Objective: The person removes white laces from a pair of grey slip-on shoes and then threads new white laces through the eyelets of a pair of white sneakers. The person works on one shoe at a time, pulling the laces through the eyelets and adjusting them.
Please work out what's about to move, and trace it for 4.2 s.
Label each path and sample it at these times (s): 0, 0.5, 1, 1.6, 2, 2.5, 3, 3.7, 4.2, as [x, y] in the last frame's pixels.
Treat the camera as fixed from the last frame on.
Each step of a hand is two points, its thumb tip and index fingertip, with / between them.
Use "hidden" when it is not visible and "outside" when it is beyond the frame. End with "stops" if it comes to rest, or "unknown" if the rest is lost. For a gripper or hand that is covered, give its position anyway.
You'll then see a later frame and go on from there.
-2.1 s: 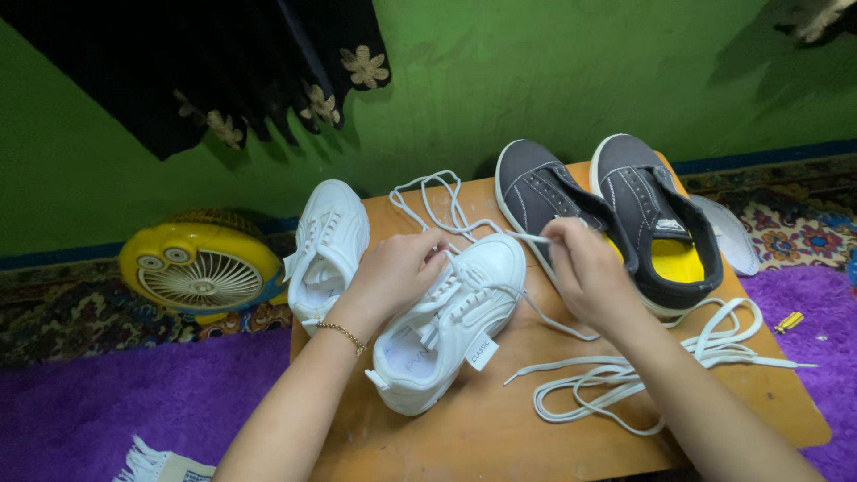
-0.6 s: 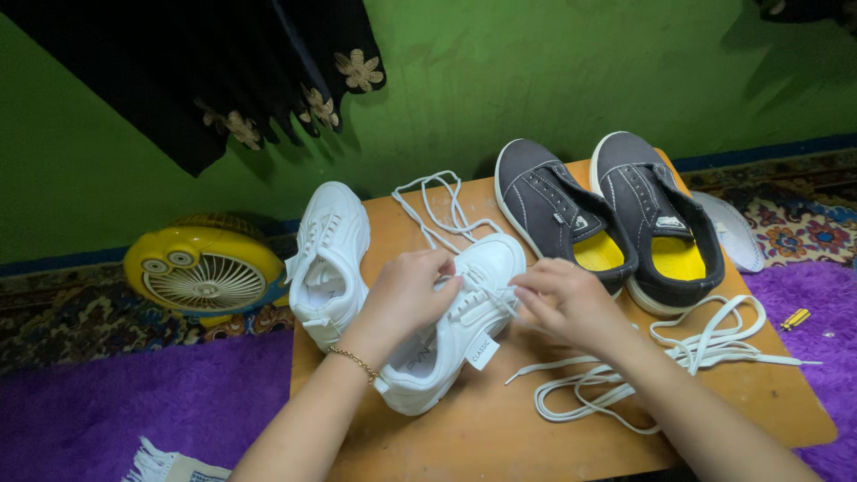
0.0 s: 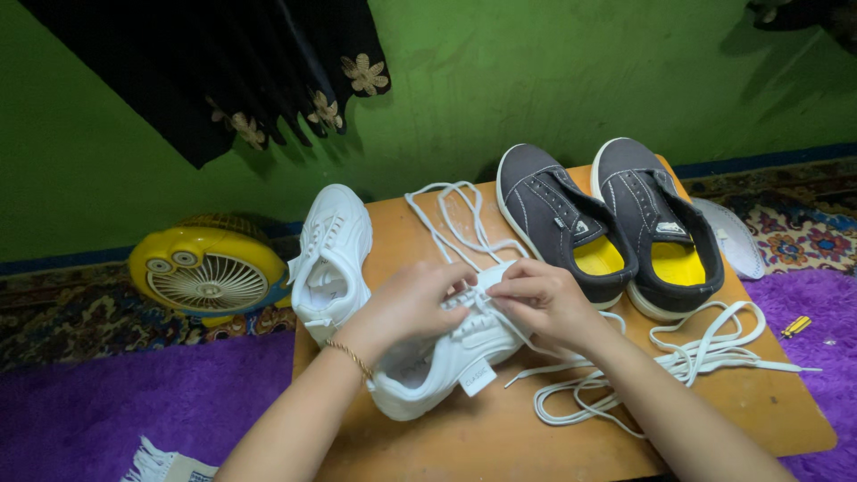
white sneaker: [449, 343] [467, 328] stops
white shoelace: [485, 299] [498, 321] [496, 324] [495, 327] [496, 326] [495, 325] [494, 325] [490, 322] [487, 322]
left hand: [466, 307]/[467, 282] [485, 334]/[478, 314] stops
right hand: [502, 305]/[493, 294] [511, 323]/[502, 313] [508, 328]/[501, 316] [511, 332]/[502, 321] [508, 327]/[506, 317] [508, 331]/[505, 321] [507, 328]/[505, 319] [501, 332]/[497, 316] [499, 331]/[491, 315]

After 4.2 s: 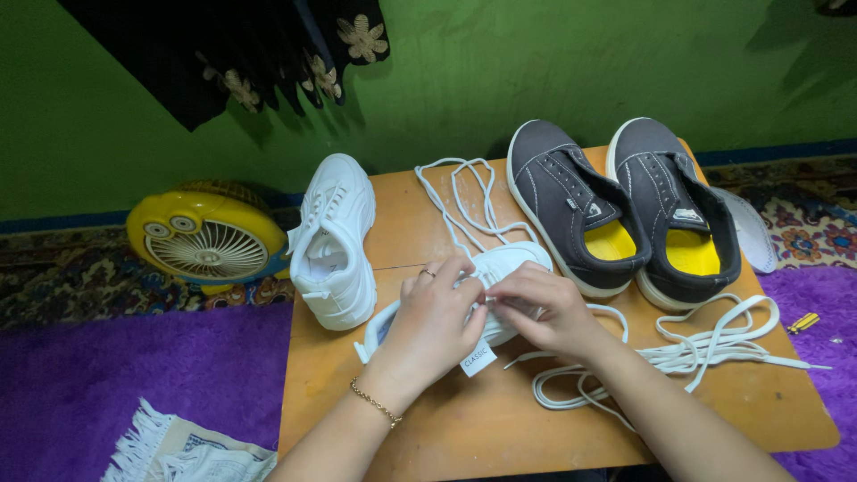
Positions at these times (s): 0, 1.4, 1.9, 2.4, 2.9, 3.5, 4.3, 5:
white shoelace: [487, 300] [494, 297] [436, 296] [437, 319] [463, 258] [530, 214] [517, 230] [470, 260]
left hand: [481, 312]/[476, 297] [481, 315]/[477, 293] [466, 402]/[478, 392] [481, 399]/[483, 373] [467, 283]/[459, 274] [459, 269]/[454, 270] stops
right hand: [499, 310]/[492, 294] [516, 282]/[504, 281] [517, 281]/[504, 279] [514, 280]/[503, 277] [456, 247]/[445, 212] [692, 85]/[695, 56] [608, 166]/[588, 155] [483, 265]/[476, 259]

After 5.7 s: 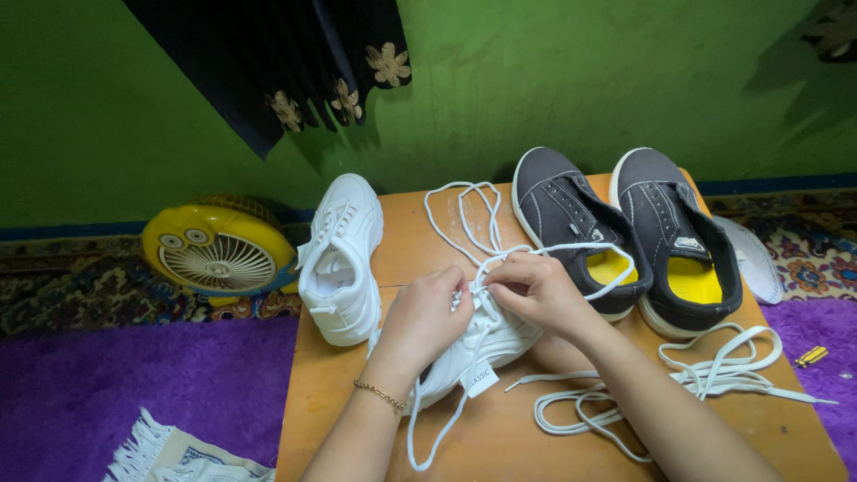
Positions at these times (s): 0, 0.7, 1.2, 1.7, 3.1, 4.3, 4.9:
white sneaker: [466, 340] [461, 341] [462, 341] [454, 342] [458, 340] [451, 350] [451, 350]
white shoelace: [479, 287] [476, 281] [473, 281] [443, 279] [431, 275] [420, 370] [483, 359]
left hand: [467, 291]/[458, 291] [466, 300]/[460, 293] [465, 293]/[459, 289] [374, 242]/[386, 242] [378, 248]/[391, 263] [419, 286]/[408, 303] [437, 277]/[432, 271]
right hand: [493, 290]/[488, 283] [486, 296]/[477, 273] [487, 295]/[476, 271] [509, 295]/[491, 272] [499, 282]/[485, 262] [468, 432]/[458, 419] [502, 372]/[484, 354]

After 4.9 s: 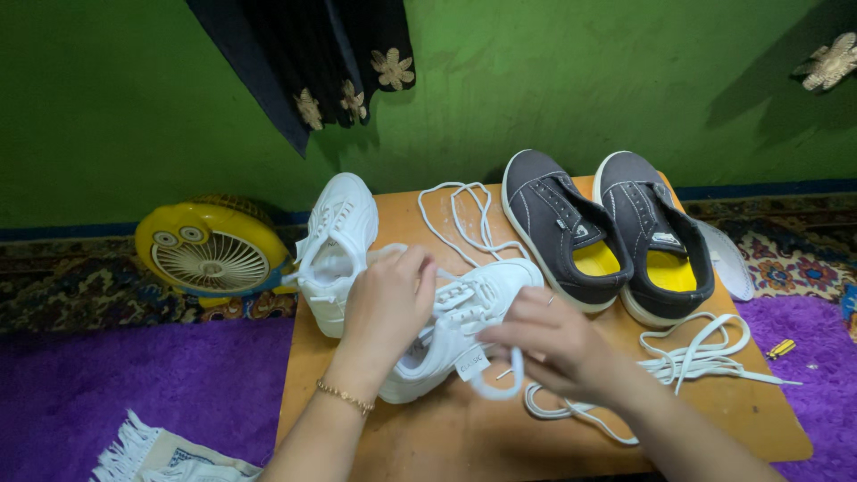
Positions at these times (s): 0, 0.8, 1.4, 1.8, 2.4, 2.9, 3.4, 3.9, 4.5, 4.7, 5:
white shoelace: [482, 341] [494, 260] [484, 291] [485, 299] [501, 280] [509, 286] [500, 274] [457, 238] [483, 302] stops
left hand: [438, 265]/[433, 259] [485, 256]/[493, 248] [497, 268]/[492, 274] [496, 259]/[495, 263] [496, 299]/[497, 300] [470, 277]/[489, 280] [497, 272]/[498, 254] [374, 146]/[377, 165] [457, 283]/[459, 271] [453, 284]/[454, 279] [453, 249]/[447, 245]
right hand: [500, 353]/[483, 334] [515, 246]/[527, 240] [518, 248]/[512, 236] [496, 332]/[502, 319] [518, 257]/[505, 257] [508, 276]/[498, 280] [520, 261]/[507, 258] [528, 312]/[518, 300] [525, 335]/[518, 320] [526, 332]/[519, 321] [528, 348]/[530, 347]

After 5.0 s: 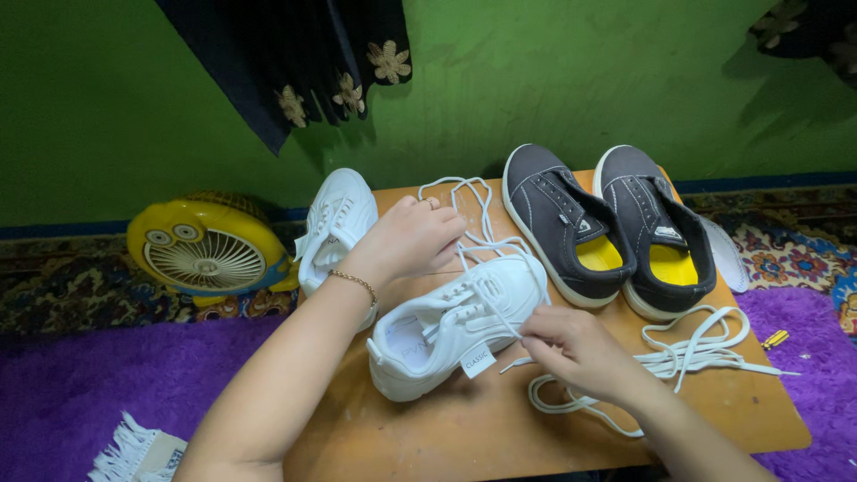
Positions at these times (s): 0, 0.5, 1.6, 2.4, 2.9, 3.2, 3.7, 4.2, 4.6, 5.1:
white shoelace: [482, 296] [479, 295] [516, 238] [487, 270] [473, 283] [472, 284] [488, 294] [488, 300] [484, 298] [483, 305]
left hand: [452, 245]/[446, 241] [425, 238]/[432, 237] [490, 253]/[488, 264] [473, 307]/[464, 301] [477, 315]/[471, 308] stops
right hand: [529, 342]/[531, 342] [527, 364]/[526, 361] [586, 244]/[571, 232] [507, 279]/[504, 265] [467, 277]/[463, 272] [474, 277]/[473, 275] [509, 267]/[510, 261] [501, 307]/[501, 300] [498, 315]/[492, 301] [494, 316]/[488, 301]

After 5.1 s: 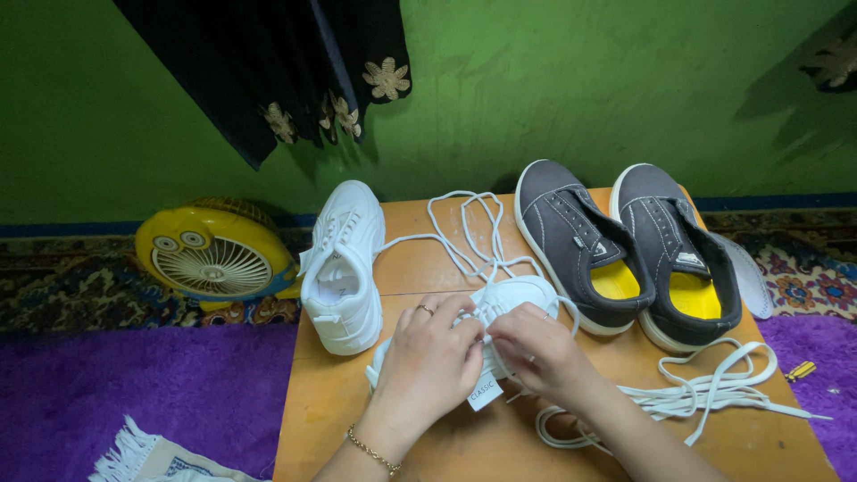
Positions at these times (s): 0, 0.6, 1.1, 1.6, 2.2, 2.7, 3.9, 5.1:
white shoelace: [487, 333] [485, 326] [480, 320] [483, 321] [356, 320] [485, 331] [466, 294] [507, 275]
left hand: [476, 347]/[474, 337] [477, 336]/[474, 326] [467, 316]/[464, 310] [468, 323]/[471, 314] [121, 281]/[60, 276] [476, 349]/[468, 336] [443, 316]/[449, 302] [459, 314]/[453, 317]
right hand: [499, 345]/[493, 330] [498, 346]/[494, 324] [500, 346]/[497, 331] [500, 344]/[500, 329] [516, 332]/[504, 324] [512, 336]/[502, 326] [480, 284]/[477, 255] [549, 258]/[535, 250]

